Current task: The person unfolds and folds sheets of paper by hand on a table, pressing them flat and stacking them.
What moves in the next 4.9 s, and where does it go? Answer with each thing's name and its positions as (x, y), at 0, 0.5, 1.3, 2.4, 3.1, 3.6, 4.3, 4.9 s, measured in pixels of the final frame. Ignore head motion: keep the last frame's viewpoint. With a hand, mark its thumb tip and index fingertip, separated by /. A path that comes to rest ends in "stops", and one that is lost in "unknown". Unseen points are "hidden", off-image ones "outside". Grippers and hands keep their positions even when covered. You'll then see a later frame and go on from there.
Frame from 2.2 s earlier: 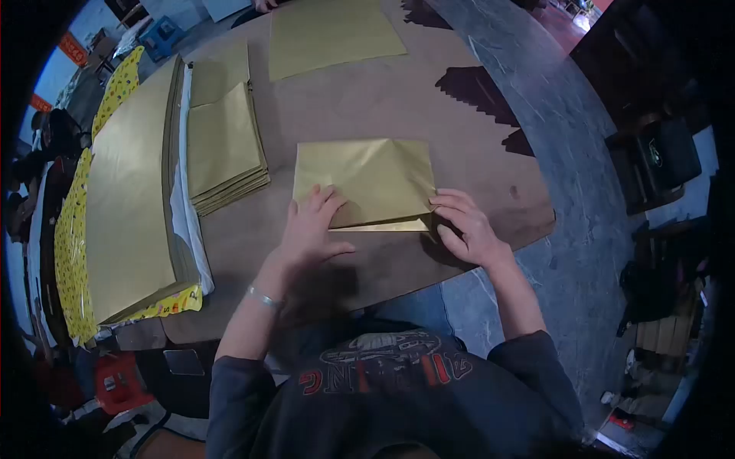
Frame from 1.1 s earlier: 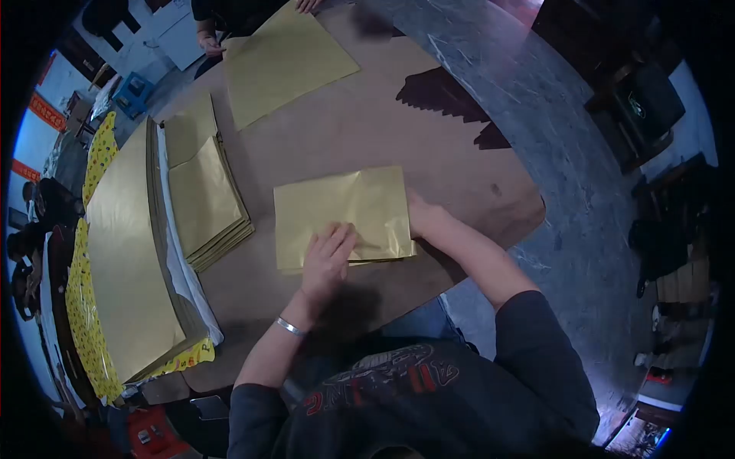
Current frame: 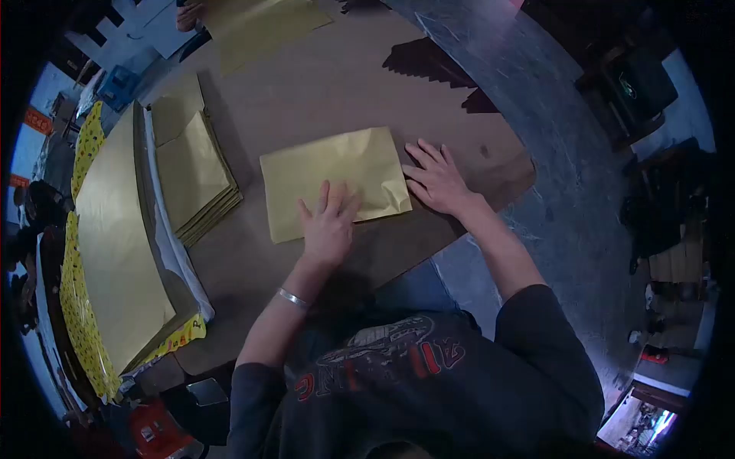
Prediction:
left hand: (345, 219)/(355, 197) (339, 216)/(351, 196) (341, 218)/(351, 193) (345, 195)/(339, 185) (273, 194)/(265, 196) (282, 238)/(279, 226) (280, 243)/(279, 236) (280, 245)/(278, 238)
right hand: (408, 183)/(403, 167) (400, 194)/(393, 173) (398, 199)/(393, 172) stops

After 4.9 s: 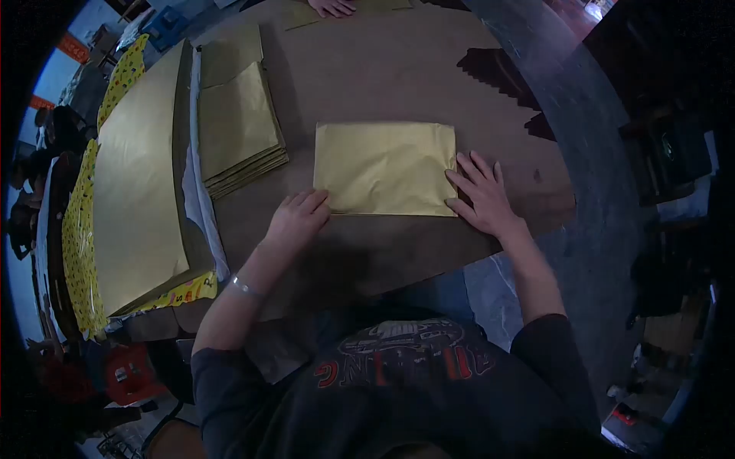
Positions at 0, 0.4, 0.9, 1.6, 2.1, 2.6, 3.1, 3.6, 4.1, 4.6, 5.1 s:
folded gold paper: (385, 169) (386, 167) (383, 168) (385, 170) (389, 171) (388, 170) (392, 169) (392, 173) (408, 134) (215, 69) (234, 121)
left hand: (321, 218)/(322, 211) (367, 203)/(362, 194) (396, 195)/(384, 159) (392, 142)/(376, 119) (358, 143)/(345, 120) unknown
right hand: (450, 202)/(451, 173) (450, 204)/(451, 173) (405, 168)/(412, 136) (392, 165)/(400, 137) (364, 153)/(368, 126) (412, 150)/(424, 122) (441, 155)/(459, 127) (441, 139)/(451, 126) (455, 133)/(454, 131) (245, 50)/(229, 36) (251, 148)/(238, 139)

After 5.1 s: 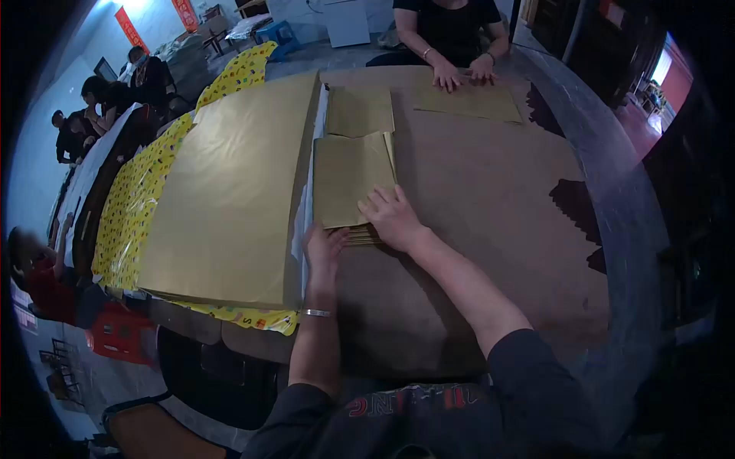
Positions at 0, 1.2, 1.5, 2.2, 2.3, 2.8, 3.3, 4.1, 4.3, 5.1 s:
folded gold paper: (354, 179) (371, 183) (367, 189) stops
left hand: (315, 216)/(326, 215) (340, 206)/(329, 192) (345, 202)/(331, 186) (365, 197)/(340, 183) (365, 198)/(340, 185) (336, 193)/(319, 166) (283, 271)/(262, 251) (251, 262)/(245, 268) (248, 262)/(249, 268) (245, 261)/(247, 262)
right hand: (374, 217)/(364, 203) (410, 215)/(408, 202) (391, 207)/(398, 191) (417, 237)/(427, 213) (420, 244)/(430, 220) (455, 296)/(462, 277) unknown

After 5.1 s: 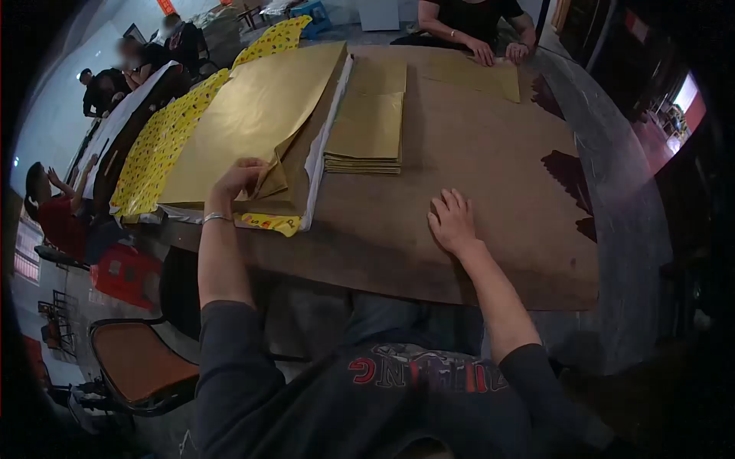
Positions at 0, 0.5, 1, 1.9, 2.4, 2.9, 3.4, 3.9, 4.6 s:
large gold paper sheet: (255, 120) (252, 121) (243, 114) (257, 121) (262, 121) (283, 76) (496, 1) (561, 79) (510, 143)
left hand: (266, 168)/(268, 170) (263, 165)/(267, 164) (281, 127)/(288, 126) (306, 170)/(302, 161) (316, 176)/(305, 162) (225, 213)/(201, 175) (308, 203)/(293, 167) unknown
right hand: (429, 216)/(434, 199) (404, 220)/(407, 204) (330, 137)/(323, 98) (340, 175)/(340, 161) (347, 175)/(342, 165) (377, 15)/(370, 4) unknown

